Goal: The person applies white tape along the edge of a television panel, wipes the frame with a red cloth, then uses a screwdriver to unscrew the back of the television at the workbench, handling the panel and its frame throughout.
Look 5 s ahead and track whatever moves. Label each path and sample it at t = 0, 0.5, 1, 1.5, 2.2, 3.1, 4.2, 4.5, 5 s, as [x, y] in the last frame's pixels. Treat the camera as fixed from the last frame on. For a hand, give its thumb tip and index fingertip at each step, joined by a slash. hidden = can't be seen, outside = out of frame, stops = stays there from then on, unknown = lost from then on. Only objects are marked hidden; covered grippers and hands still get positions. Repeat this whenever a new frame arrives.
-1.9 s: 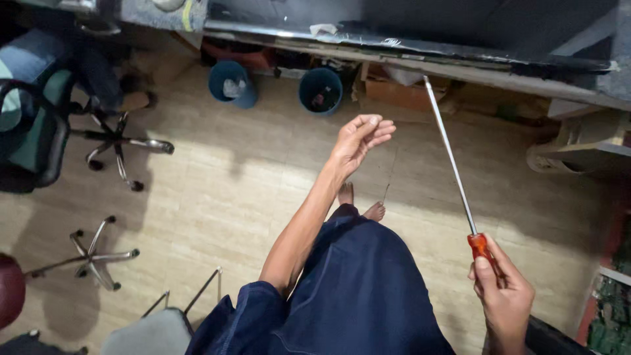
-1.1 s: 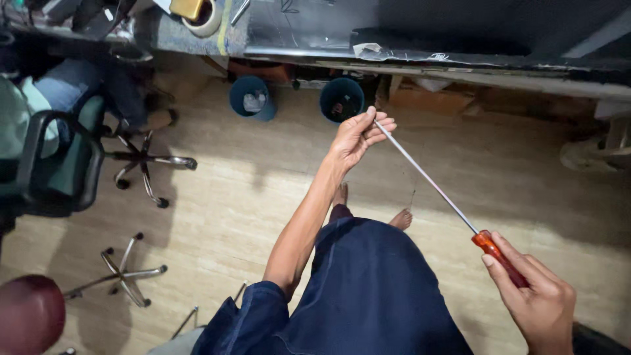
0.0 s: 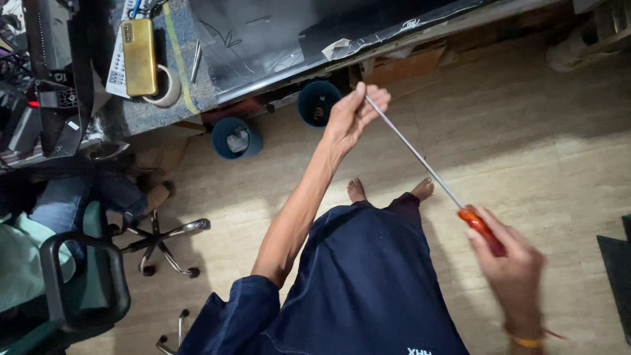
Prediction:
long screwdriver with red handle: [434, 176] [399, 149] [403, 154] [405, 150] [410, 154] [407, 163] [417, 176] [414, 177] [372, 174]
left hand: [360, 87]/[374, 90] [367, 55]/[381, 50] [368, 58]/[387, 56] [387, 79]/[388, 91] [380, 78]/[392, 87] [329, 111]/[351, 112] [311, 125]/[321, 121] [308, 127]/[319, 126] [297, 99]/[310, 97]
right hand: [470, 230]/[482, 204] [411, 219]/[426, 191] [430, 215]/[423, 197] [423, 230]/[436, 203] [446, 204]/[422, 192] [433, 225]/[434, 198] [472, 215]/[467, 183] [470, 216]/[465, 184] [407, 228]/[415, 202]

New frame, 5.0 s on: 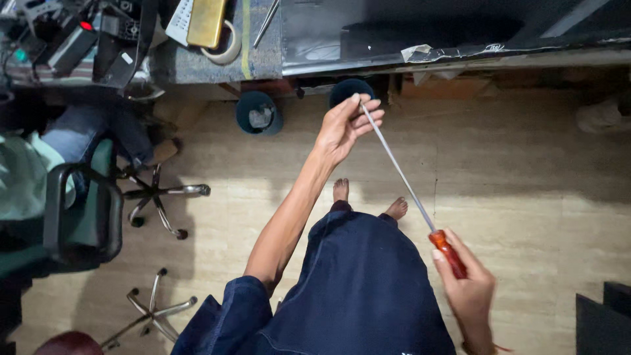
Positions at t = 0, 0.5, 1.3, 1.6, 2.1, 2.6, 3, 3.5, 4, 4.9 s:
long screwdriver with red handle: [411, 190] [372, 169] [366, 171] [367, 170] [372, 175] [369, 175] [373, 179] [372, 170] [364, 168] [364, 176]
left hand: [354, 99]/[367, 100] [360, 83]/[372, 78] [364, 83]/[376, 80] [364, 82]/[376, 82] [363, 133]/[382, 139] [382, 146]/[372, 150] [370, 149]/[384, 156] [379, 150]/[376, 161] [346, 109]/[349, 106] [323, 69]/[331, 82]
right hand: [434, 250]/[448, 227] [375, 235]/[394, 215] [366, 240]/[386, 219] [368, 240]/[387, 218] [394, 233]/[369, 216] [377, 238]/[397, 220] [397, 232]/[371, 220] [379, 238]/[387, 220] [359, 232]/[381, 210] [367, 234]/[376, 207]

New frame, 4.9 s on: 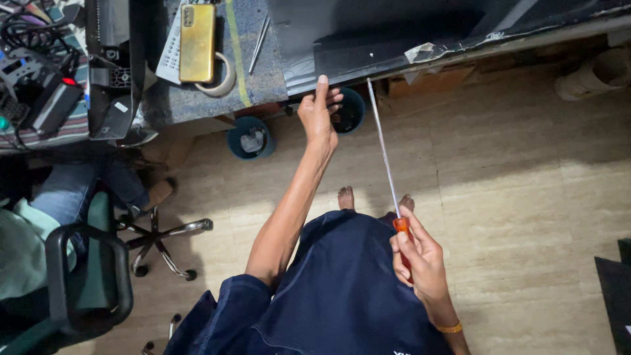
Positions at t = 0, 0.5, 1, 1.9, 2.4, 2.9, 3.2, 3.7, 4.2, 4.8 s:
long screwdriver with red handle: [388, 177] [394, 178] [556, 220] outside outside outside outside hidden hidden hidden
black television panel: [414, 25] [414, 25] [414, 25] [414, 25] outside outside outside outside outside outside
left hand: [322, 79]/[330, 90] [314, 81]/[320, 88] [338, 123]/[364, 132] [487, 63]/[478, 62] outside outside outside outside outside [441, 66]/[444, 60]
right hand: [401, 236]/[402, 207] [404, 240]/[406, 213] [517, 259]/[540, 250] outside [516, 51]/[486, 62] [489, 62]/[476, 66] [528, 45]/[507, 51] outside outside outside

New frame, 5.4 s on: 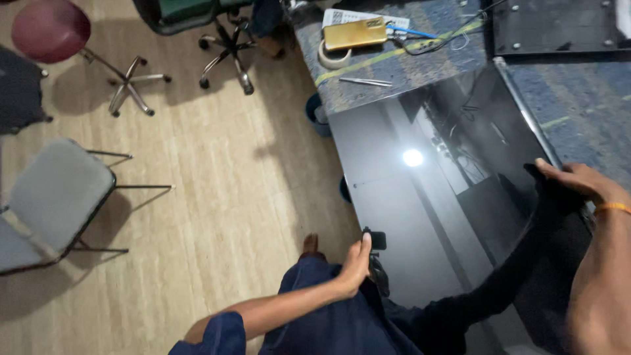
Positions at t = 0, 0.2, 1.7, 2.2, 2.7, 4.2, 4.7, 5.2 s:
black television panel: [473, 227] [459, 214] [327, 23] stops
yellow smartphone: [355, 34] [355, 34] [388, 86] [365, 99] [357, 87] stops
roll of white tape: [334, 54] [334, 54] [334, 54] [330, 56] [314, 40] [301, 65] [304, 71] [307, 68]
left hand: [366, 233]/[376, 246] [358, 215]/[368, 226] [320, 61]/[318, 61] [317, 77]/[327, 71] [310, 56]/[318, 57] [299, 78]/[309, 79] [293, 71]/[295, 64] [300, 81]/[307, 69]
right hand: [535, 160]/[559, 173] [533, 158]/[553, 167] [409, 95]/[404, 102] [379, 100]/[385, 108] [364, 91]/[381, 92] [300, 84]/[315, 74] [305, 95]/[320, 85] [297, 100]/[311, 82]

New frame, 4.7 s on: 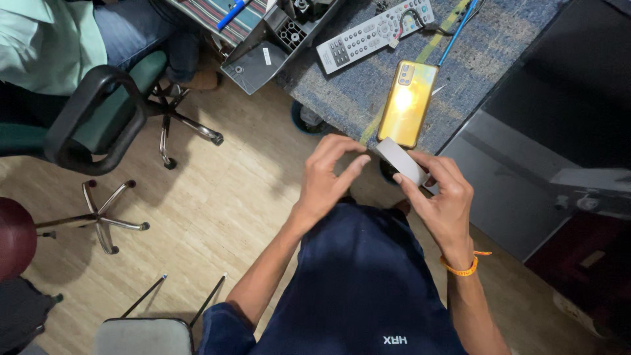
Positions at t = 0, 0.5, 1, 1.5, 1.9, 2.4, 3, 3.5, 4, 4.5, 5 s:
roll of white tape: [401, 163] [407, 159] [401, 164] [384, 185] [393, 204] [385, 215] [400, 229] [482, 251] [492, 241] [489, 239] [488, 238]
left hand: [366, 159]/[361, 148] [377, 161]/[374, 141] [371, 161]/[369, 155] [363, 169]/[373, 158] [375, 199]/[385, 185] [372, 207]/[370, 199] [381, 202]/[379, 202] [408, 193]/[412, 194] [417, 183]/[412, 186] stops
right hand: [398, 175]/[410, 153] [388, 184]/[399, 158] [381, 190]/[388, 166] [394, 193]/[397, 166] [410, 192]/[398, 175] [401, 200]/[391, 184] [411, 277]/[417, 253] [486, 289]/[496, 263] [495, 260]/[503, 235] [491, 260]/[504, 241] [494, 258]/[504, 242]

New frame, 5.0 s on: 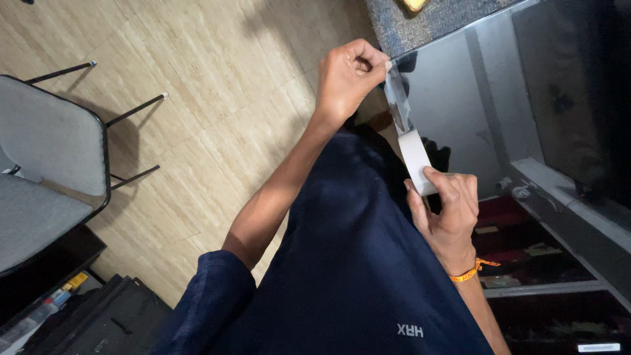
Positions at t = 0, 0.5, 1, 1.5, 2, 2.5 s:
left hand: [387, 63]/[381, 66] [385, 65]/[379, 66] [385, 67]/[378, 68] [393, 65]/[395, 55] [396, 73]/[397, 64] [396, 74]/[399, 65]
right hand: [408, 183]/[428, 171] [409, 181]/[426, 167] [407, 180]/[426, 166] [403, 175]/[426, 152] [406, 170]/[428, 141] [406, 170]/[427, 137]

